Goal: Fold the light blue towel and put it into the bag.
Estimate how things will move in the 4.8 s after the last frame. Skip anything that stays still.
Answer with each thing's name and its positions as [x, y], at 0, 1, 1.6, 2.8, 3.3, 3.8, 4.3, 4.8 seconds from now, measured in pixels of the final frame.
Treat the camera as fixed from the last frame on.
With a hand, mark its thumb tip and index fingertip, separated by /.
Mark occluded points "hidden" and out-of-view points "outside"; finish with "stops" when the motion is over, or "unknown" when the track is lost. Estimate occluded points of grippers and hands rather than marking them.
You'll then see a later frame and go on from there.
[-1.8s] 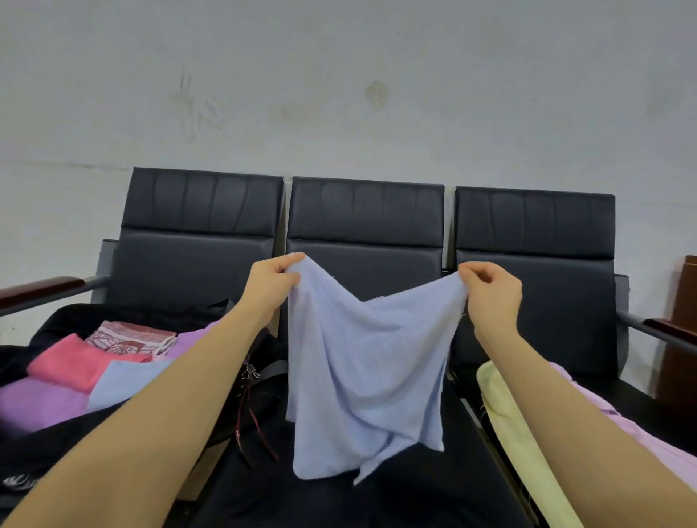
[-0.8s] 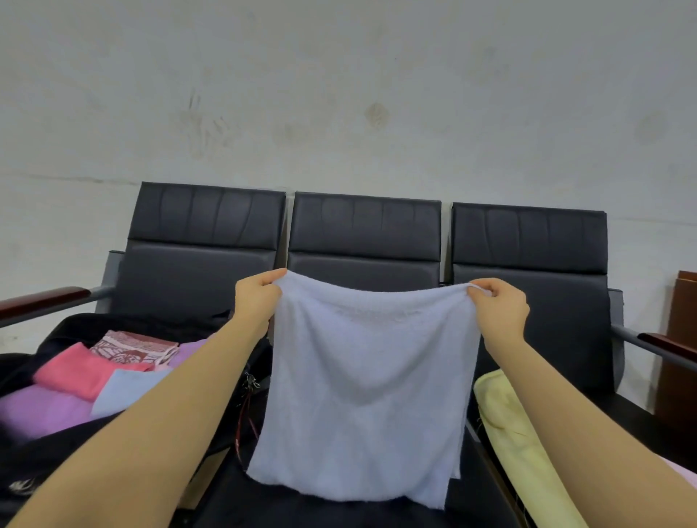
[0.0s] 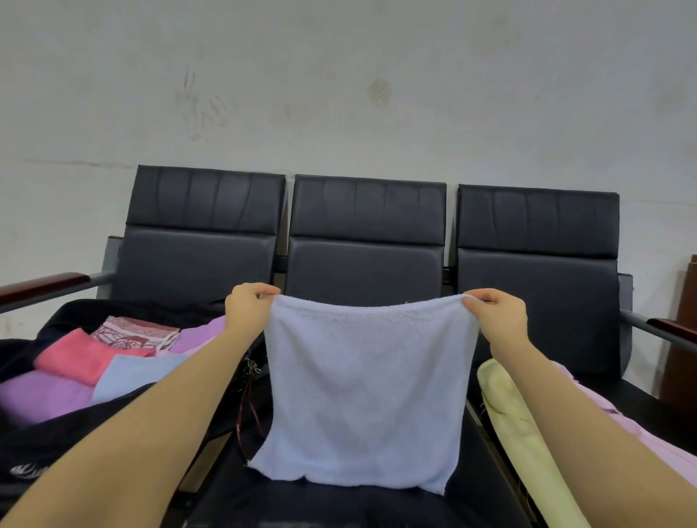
light blue towel: [365, 394] [376, 360] [375, 356] [371, 304] [368, 398] [365, 440] stops
left hand: [264, 298]/[277, 292] [276, 237]/[277, 243] [266, 240]/[262, 257] [283, 263]/[289, 270] [278, 338]/[277, 351] [292, 380]/[285, 386] [297, 384]/[289, 389] [347, 430]/[342, 415]
right hand: [468, 300]/[463, 294] [494, 250]/[491, 249] [501, 245]/[495, 251] [461, 267]/[456, 271] [467, 341]/[461, 347] [440, 386]/[440, 395] [439, 384]/[441, 393] [390, 433]/[397, 416]

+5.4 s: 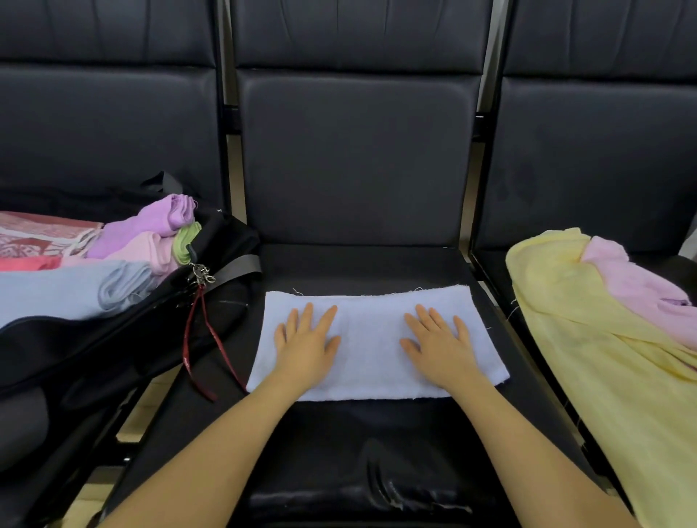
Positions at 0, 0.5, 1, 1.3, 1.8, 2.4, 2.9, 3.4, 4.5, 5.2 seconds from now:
light blue towel: [372, 346] [364, 343] [333, 352] [376, 357] [389, 360] [379, 358] [379, 351] [373, 355] stops
left hand: [334, 332]/[331, 303] [290, 341]/[286, 316] [286, 319]/[279, 285] [359, 339]/[361, 306] [394, 314]/[394, 298] [350, 318]/[352, 295] [345, 300]/[335, 300] [352, 328]/[351, 301] [345, 405]/[343, 394] [370, 405]/[353, 370]
right hand: [403, 335]/[406, 307] [388, 352]/[386, 322] [330, 365]/[334, 336] [411, 357]/[411, 333] [439, 331]/[434, 317] [412, 321]/[425, 309] [411, 296]/[415, 296] [388, 333]/[384, 309] [406, 404]/[400, 380] [419, 364]/[415, 376]

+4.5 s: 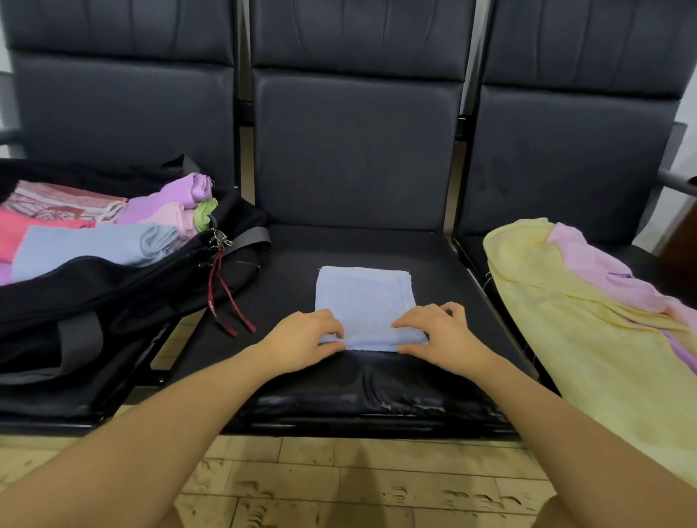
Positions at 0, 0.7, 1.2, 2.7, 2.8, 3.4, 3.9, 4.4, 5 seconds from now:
light blue towel: [367, 309] [369, 306] [374, 310] [357, 310] [354, 305] [244, 253] [159, 192] [170, 202] [179, 204]
left hand: [344, 342]/[342, 337] [365, 340]/[351, 316] [342, 304]/[341, 283] [329, 276]/[313, 270] [325, 278]/[308, 270] [184, 218]/[162, 215] [98, 163]/[81, 165] [128, 187]/[112, 182] [157, 193]/[154, 182]
right hand: [395, 340]/[390, 324] [406, 309]/[403, 320] [392, 344]/[405, 335] [387, 295]/[397, 293] [386, 291]/[398, 289] [275, 226]/[292, 216] [169, 157]/[186, 153] [183, 173]/[193, 173] [190, 186]/[190, 179]

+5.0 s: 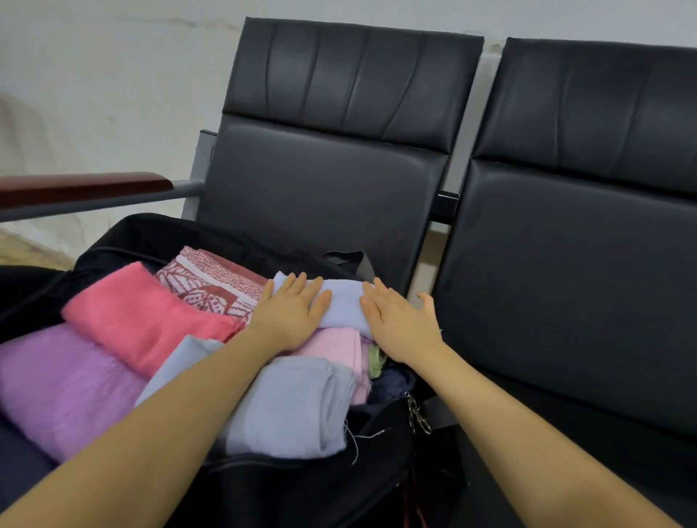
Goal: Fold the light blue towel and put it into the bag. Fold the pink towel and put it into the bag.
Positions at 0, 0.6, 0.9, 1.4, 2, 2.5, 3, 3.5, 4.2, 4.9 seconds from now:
light blue towel: [334, 303] [351, 294] [327, 300] stops
left hand: [323, 294]/[319, 274] [357, 291]/[359, 259] [578, 442]/[561, 374] outside outside outside unknown
right hand: [371, 298]/[366, 283] [439, 324]/[433, 289] outside/[674, 425] outside unknown

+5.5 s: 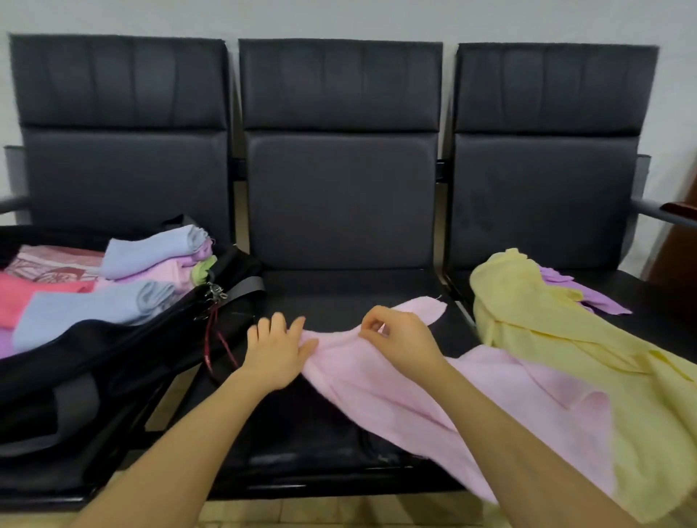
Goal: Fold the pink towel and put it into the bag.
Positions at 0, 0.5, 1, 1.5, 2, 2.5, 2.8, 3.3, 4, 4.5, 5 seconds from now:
pink towel: [463, 397] [431, 414] [412, 396] [408, 390] [406, 389] [395, 386] [403, 391] [398, 392] [346, 403] [334, 356] [333, 332]
left hand: [311, 334]/[298, 321] [308, 386]/[315, 367] [312, 359]/[301, 343] [296, 371]/[288, 360] [274, 327]/[285, 303] [270, 323]/[274, 320] [285, 326]/[285, 330] [281, 299]/[289, 291] [249, 239]/[248, 220] [208, 166]/[217, 128] [196, 106]/[201, 79]
right hand: [364, 328]/[363, 329] [380, 379]/[373, 362] [378, 335]/[384, 329] [390, 321]/[391, 329] [402, 277]/[399, 284] [382, 283]/[387, 263] [390, 338]/[399, 341] [396, 273]/[395, 273] [404, 226]/[392, 221] [459, 128]/[468, 102] [500, 97]/[496, 81]

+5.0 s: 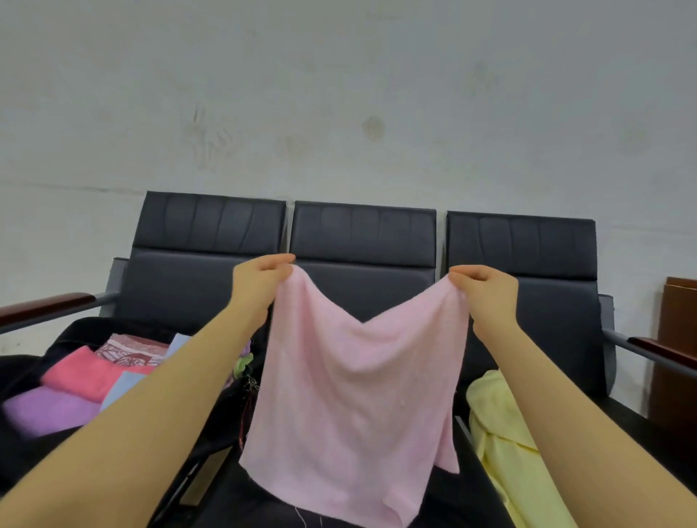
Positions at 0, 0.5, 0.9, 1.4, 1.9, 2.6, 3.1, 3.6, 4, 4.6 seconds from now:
pink towel: [357, 401] [368, 419] [365, 406] [358, 394] [365, 368] [365, 385] [369, 380] [374, 391] [378, 400] [372, 419]
left hand: [289, 269]/[293, 256] [397, 303]/[396, 317] [386, 279]/[386, 294] [310, 266]/[307, 256] [272, 265]/[269, 249] [292, 277]/[287, 259] [288, 270]/[285, 276] [281, 265]/[280, 274] [278, 278]/[276, 281] [297, 321]/[297, 326]
right hand: [453, 275]/[450, 267] [404, 288]/[398, 277] [400, 317]/[396, 312] [444, 275]/[440, 273] [479, 273]/[478, 262] [475, 295]/[480, 280] [487, 300]/[479, 298] [505, 289]/[493, 282] [515, 299]/[508, 296] [469, 335]/[465, 338]

